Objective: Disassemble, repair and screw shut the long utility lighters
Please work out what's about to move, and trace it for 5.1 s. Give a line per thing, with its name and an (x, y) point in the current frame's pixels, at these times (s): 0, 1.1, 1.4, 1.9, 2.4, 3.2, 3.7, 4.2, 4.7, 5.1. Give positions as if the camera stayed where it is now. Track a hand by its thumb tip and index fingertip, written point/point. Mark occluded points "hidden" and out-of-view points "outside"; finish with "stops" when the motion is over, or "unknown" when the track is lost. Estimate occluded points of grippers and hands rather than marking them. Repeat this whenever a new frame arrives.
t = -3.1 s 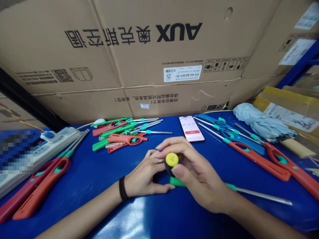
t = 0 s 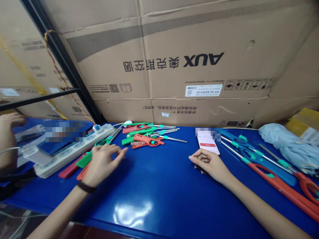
black and yellow screwdriver: hidden hidden hidden (208, 170) (222, 163) (210, 160) (211, 161) (211, 167) (205, 177) (203, 178)
red lighter shell half with inner slots: (148, 140) (158, 139) (158, 142) (152, 157) (181, 171) (189, 170) (170, 146) (174, 145) stops
red lighter shell half: (140, 145) hidden hidden (141, 158) (177, 165) (194, 171) (194, 171) (191, 172) (185, 173) (183, 175)
clear lighter fuel tank: (138, 143) hidden hidden (138, 153) (173, 162) (174, 165) (174, 167) (175, 167) (176, 168) (172, 165)
metal nozzle tube with wired igniter: (173, 139) (176, 138) (174, 145) (186, 163) (223, 172) (194, 159) stops
teal lighter trigger: (154, 142) (154, 142) (154, 142) (154, 142) (154, 142) (154, 142) (154, 142) (154, 142) (194, 178) (192, 179)
left hand: (126, 151)/(122, 158) (164, 147)/(161, 137) (163, 148)/(159, 141) (174, 162)/(170, 159) (222, 176)/(211, 168) (181, 172)/(181, 167) (165, 147)/(162, 151) (178, 172)/(177, 166) (176, 169)/(176, 167) (175, 166)/(174, 164)
right hand: (189, 158)/(193, 160) (189, 158)/(193, 161) (188, 159)/(192, 161) (192, 153)/(196, 158) (207, 146)/(211, 150) (199, 164)/(202, 163) (206, 164)/(205, 164) (199, 170)/(200, 167) (196, 193)/(193, 174) (195, 195)/(191, 176)

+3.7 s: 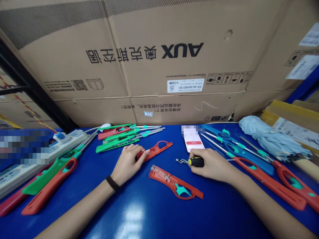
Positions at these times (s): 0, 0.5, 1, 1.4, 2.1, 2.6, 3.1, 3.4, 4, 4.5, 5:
black and yellow screwdriver: (197, 162) (198, 170) (192, 181) (191, 183) (191, 183) (196, 169) (195, 164) (197, 167) (197, 164) (201, 160) (206, 153)
red lighter shell half with inner slots: (154, 151) (157, 150) (157, 150) (157, 150) (157, 150) (157, 150) (157, 150) (157, 150) (156, 150) (149, 142) (185, 200)
red lighter shell half: (174, 185) (175, 184) (169, 183) (167, 185) (168, 184) (170, 186) (170, 186) (170, 186) (169, 183) stops
clear lighter fuel tank: (159, 173) (160, 174) (160, 176) (156, 173) (154, 165) (155, 164) (154, 162) (156, 157) stops
metal nozzle tube with wired igniter: (182, 161) (181, 162) (181, 162) (181, 162) (181, 162) (182, 163) (181, 165) (179, 172) (181, 166) (184, 162) (188, 154)
left hand: (148, 152)/(146, 156) (163, 180)/(162, 173) (160, 177)/(161, 174) (160, 174)/(159, 171) (156, 168)/(156, 170) (157, 167)/(154, 162) (154, 164)/(156, 161) (164, 195)/(167, 175) (147, 153)/(150, 148) (144, 148)/(139, 157) (171, 196)/(170, 198)
right hand: (193, 166)/(192, 165) (185, 175)/(187, 171) (183, 203)/(180, 180) (182, 205)/(178, 182) (183, 207)/(179, 183) (181, 179)/(180, 165) (188, 166)/(188, 166) (184, 171)/(185, 173) (186, 168)/(186, 168) (188, 162)/(190, 164) (193, 153)/(195, 157)

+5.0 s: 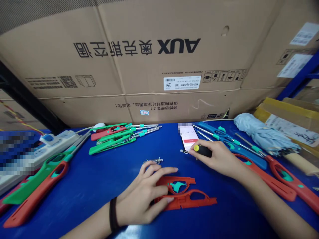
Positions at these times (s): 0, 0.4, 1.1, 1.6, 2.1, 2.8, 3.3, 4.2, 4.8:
black and yellow screwdriver: (203, 151) (202, 155) (195, 178) (195, 179) (192, 172) (190, 173) (194, 169) (197, 174) (193, 181)
red lighter shell half with inner slots: (184, 200) (171, 169) (175, 195) (172, 196) (171, 192) (169, 190) (172, 189) (169, 190) (167, 191)
red lighter shell half: (169, 182) (161, 162) stops
metal nozzle tube with wired igniter: (186, 152) (184, 157) (178, 187) (178, 187) (177, 183) (175, 182) (177, 179) (177, 185) (176, 186)
teal lighter trigger: (177, 187) (168, 162) stops
left hand: (170, 197)/(169, 198) (159, 171)/(162, 171) (170, 207)/(166, 188) (170, 204)/(167, 187) (170, 199)/(173, 185) (170, 199)/(171, 185) (172, 200)/(170, 183) stops
right hand: (191, 152)/(193, 155) (188, 157)/(190, 160) (182, 188)/(189, 189) (182, 186)/(185, 188) (180, 182)/(181, 179) (179, 182)/(178, 179) (180, 176)/(179, 176) (183, 187)/(181, 182) (185, 188)/(184, 189)

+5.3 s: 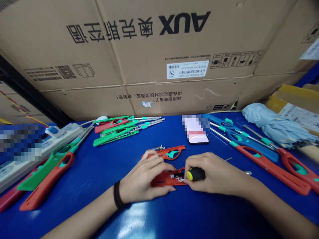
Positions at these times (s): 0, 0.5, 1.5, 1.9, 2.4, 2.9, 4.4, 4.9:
black and yellow screwdriver: (197, 175) (196, 175) (198, 172) (195, 169) (190, 157) (191, 156) (193, 167) (197, 165)
metal nozzle tube with wired igniter: (180, 179) (180, 178) (179, 180) (188, 181) (204, 179) stops
teal lighter trigger: (172, 154) (172, 154) (172, 154) (172, 154) (173, 156) (175, 159) (177, 171) (179, 171)
left hand: (174, 191)/(175, 173) (174, 191)/(176, 174) (174, 187)/(171, 180) (175, 188)/(168, 182) (164, 178)/(164, 174) (155, 153)/(157, 152) (169, 182)/(170, 178) (169, 182)/(170, 179)
right hand: (193, 181)/(194, 181) (194, 181)/(193, 181) (186, 182)/(183, 175) (185, 171)/(181, 169) (182, 157)/(179, 155) (184, 156)/(182, 157) (184, 172)/(179, 168) (190, 168)/(187, 171)

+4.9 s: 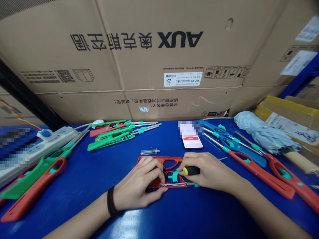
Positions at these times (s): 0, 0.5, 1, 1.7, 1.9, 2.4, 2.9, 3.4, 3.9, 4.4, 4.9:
black and yellow screwdriver: (192, 171) (192, 171) (192, 171) (190, 180) (190, 179) (194, 174) (194, 182) (192, 176) (190, 177) (188, 179) (196, 189)
metal nozzle tube with wired igniter: (194, 185) (194, 185) (194, 185) (194, 185) (194, 185) (194, 185) hidden hidden hidden hidden (175, 186)
teal lighter trigger: (174, 177) (173, 173) (170, 175) (168, 175) (171, 173) (171, 172) (173, 184) (172, 179) (169, 180) (169, 185) (176, 197)
left hand: (165, 188)/(165, 184) (166, 188)/(165, 182) (167, 185)/(171, 170) (164, 173)/(169, 163) (167, 183)/(172, 168) (168, 190)/(166, 182) (167, 186)/(165, 183) (168, 185)/(164, 182) (169, 185)/(166, 181) (166, 184)/(166, 183) (167, 184)/(165, 184)
right hand: (186, 173)/(183, 176) (187, 173)/(185, 175) (180, 173)/(179, 175) (181, 180)/(176, 181) (183, 180)/(182, 182) (181, 177)/(180, 181) (182, 191)/(183, 193) (178, 185)/(178, 187) (176, 187)/(178, 189) (177, 190)/(179, 192) (187, 202)/(190, 206)

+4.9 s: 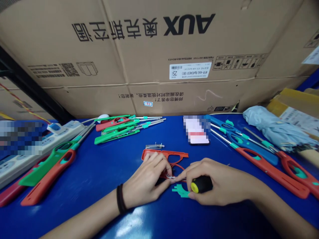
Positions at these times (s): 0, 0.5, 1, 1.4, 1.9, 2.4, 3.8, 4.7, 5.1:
black and yellow screwdriver: (202, 185) (202, 183) (208, 157) (202, 170) (199, 171) (197, 172) (197, 170) (201, 169) (208, 161)
red lighter shell half with inner slots: (168, 174) (168, 174) (173, 174) (174, 171) stops
metal nozzle tube with wired igniter: (180, 180) (183, 180) (213, 186) (203, 177) (180, 173) (179, 172) (179, 172) (185, 174) (189, 172)
teal lighter trigger: (181, 191) (181, 186) (191, 156) stops
left hand: (172, 178)/(170, 178) (172, 179)/(170, 177) (172, 176)/(175, 176) (170, 173)/(174, 175) (169, 174)/(172, 175) (169, 175)/(173, 175) (169, 176)/(177, 172) (170, 176)/(176, 179) (171, 178)/(179, 173)
right hand: (193, 196)/(196, 201) (192, 195)/(195, 198) (197, 161)/(200, 161) (194, 180)/(201, 177) (190, 174)/(184, 175) (191, 174)/(183, 174) (194, 173)/(187, 173) (193, 173)/(191, 175) (196, 166)/(196, 167)

